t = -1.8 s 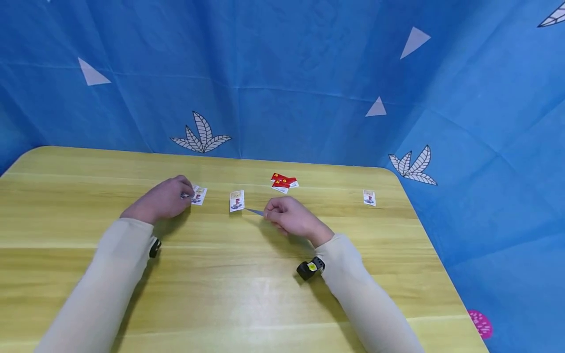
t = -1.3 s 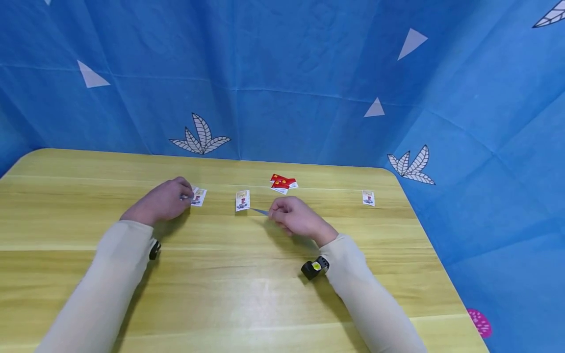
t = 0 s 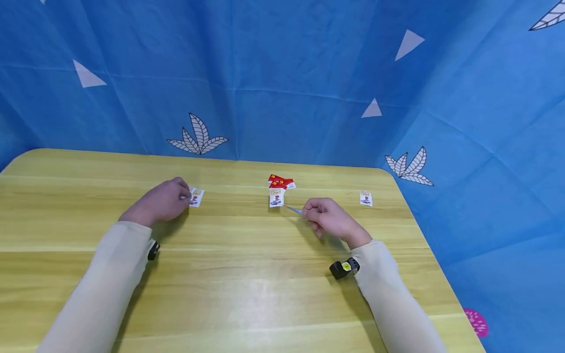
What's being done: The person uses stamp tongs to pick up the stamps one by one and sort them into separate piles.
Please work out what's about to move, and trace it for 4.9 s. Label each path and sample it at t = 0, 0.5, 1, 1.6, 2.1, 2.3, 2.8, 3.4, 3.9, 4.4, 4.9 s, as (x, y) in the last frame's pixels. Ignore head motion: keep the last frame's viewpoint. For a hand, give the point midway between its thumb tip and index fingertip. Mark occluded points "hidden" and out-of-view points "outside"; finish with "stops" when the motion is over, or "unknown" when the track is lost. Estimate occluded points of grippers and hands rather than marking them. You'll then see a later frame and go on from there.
metal stamp tongs: (296, 210) (307, 212) (318, 212) (334, 214) (346, 213) (353, 212) (369, 212) (374, 211) (374, 213) (376, 214) (355, 211)
white illustrated stamp: (276, 198) (288, 198) (299, 199) (313, 200) (327, 197) (334, 197) (352, 194) (359, 195) (359, 199) stops
right hand: (305, 216) (317, 216) (327, 218) (342, 219) (355, 219) (360, 219) (375, 217) (380, 218) (381, 221) (382, 221) (363, 217)

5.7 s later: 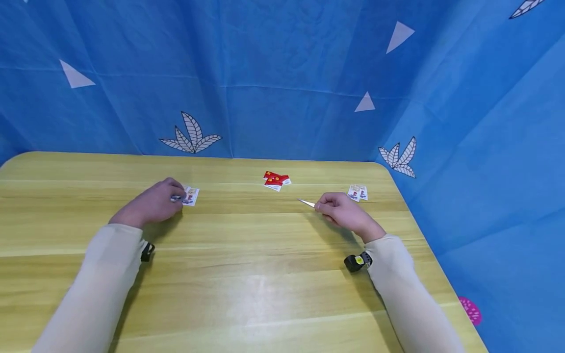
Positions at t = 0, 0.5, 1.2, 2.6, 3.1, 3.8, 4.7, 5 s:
metal stamp tongs: (309, 204) (295, 206) (282, 205) (236, 202) (223, 202) (205, 198) (199, 193) (199, 194)
right hand: (318, 208) (303, 209) (291, 209) (247, 206) (234, 205) (215, 201) (210, 199) (209, 198)

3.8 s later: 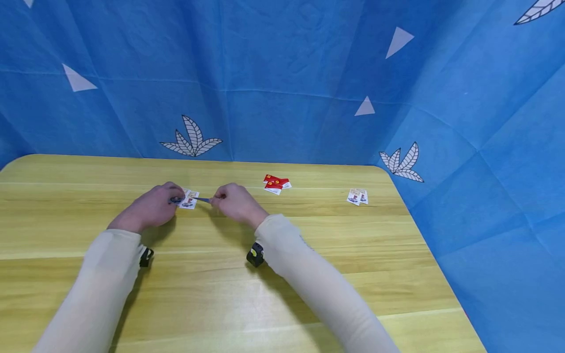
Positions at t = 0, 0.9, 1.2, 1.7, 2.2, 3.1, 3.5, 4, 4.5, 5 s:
metal stamp tongs: (205, 200) (199, 196) (198, 196) (198, 196) (198, 195) (216, 189) (230, 191) (239, 192) (243, 194) (251, 195)
white illustrated stamp: (188, 200) (188, 200) (188, 200) (188, 200) (191, 198) (199, 190) (209, 192) (219, 192) (223, 194) (231, 194)
right hand: (214, 203) (210, 201) (208, 200) (208, 200) (209, 200) (226, 193) (240, 195) (249, 197) (253, 198) (260, 199)

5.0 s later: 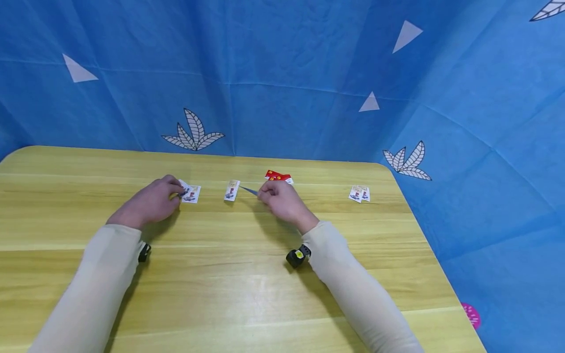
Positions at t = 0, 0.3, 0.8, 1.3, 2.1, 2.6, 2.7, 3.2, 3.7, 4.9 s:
metal stamp tongs: (252, 191) (256, 190) (261, 193) (269, 194) (283, 194) (296, 195) (298, 196) (307, 196) (317, 197) (350, 201)
white illustrated stamp: (231, 190) (236, 189) (241, 191) (248, 192) (261, 192) (273, 192) (275, 194) (284, 194) (294, 194) (327, 196)
right hand: (261, 196) (266, 194) (270, 197) (278, 199) (293, 199) (305, 199) (308, 199) (317, 200) (326, 201) (358, 207)

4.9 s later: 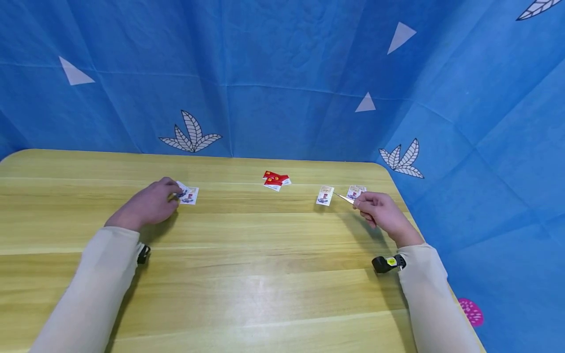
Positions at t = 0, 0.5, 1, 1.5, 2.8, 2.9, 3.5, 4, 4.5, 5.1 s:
metal stamp tongs: (348, 199) (368, 202) (377, 204) (383, 208) (375, 196) (372, 195) (339, 193) (314, 194) (287, 199) (261, 192)
white illustrated stamp: (325, 195) (344, 195) (355, 196) (361, 200) stops
right hand: (356, 205) (374, 207) (382, 209) (387, 212) (381, 202) (377, 201) (347, 200) (323, 201) (298, 204) (273, 197)

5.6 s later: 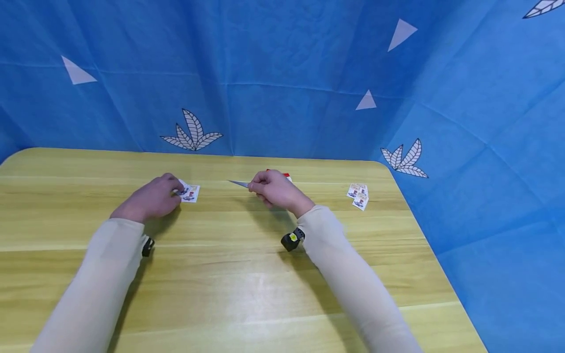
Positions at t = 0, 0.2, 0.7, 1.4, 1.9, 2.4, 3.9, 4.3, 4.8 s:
metal stamp tongs: (241, 183) (232, 186) (223, 187) (210, 189) (205, 188) (202, 191) (201, 190) (206, 187) (225, 184)
white illustrated stamp: (185, 188) (185, 188) (185, 188) (185, 188) (185, 188) (185, 188) (186, 189) (189, 185) (204, 179)
right hand: (252, 190) (244, 191) (235, 192) (220, 194) (215, 193) (213, 195) (209, 194) (216, 192) (235, 188)

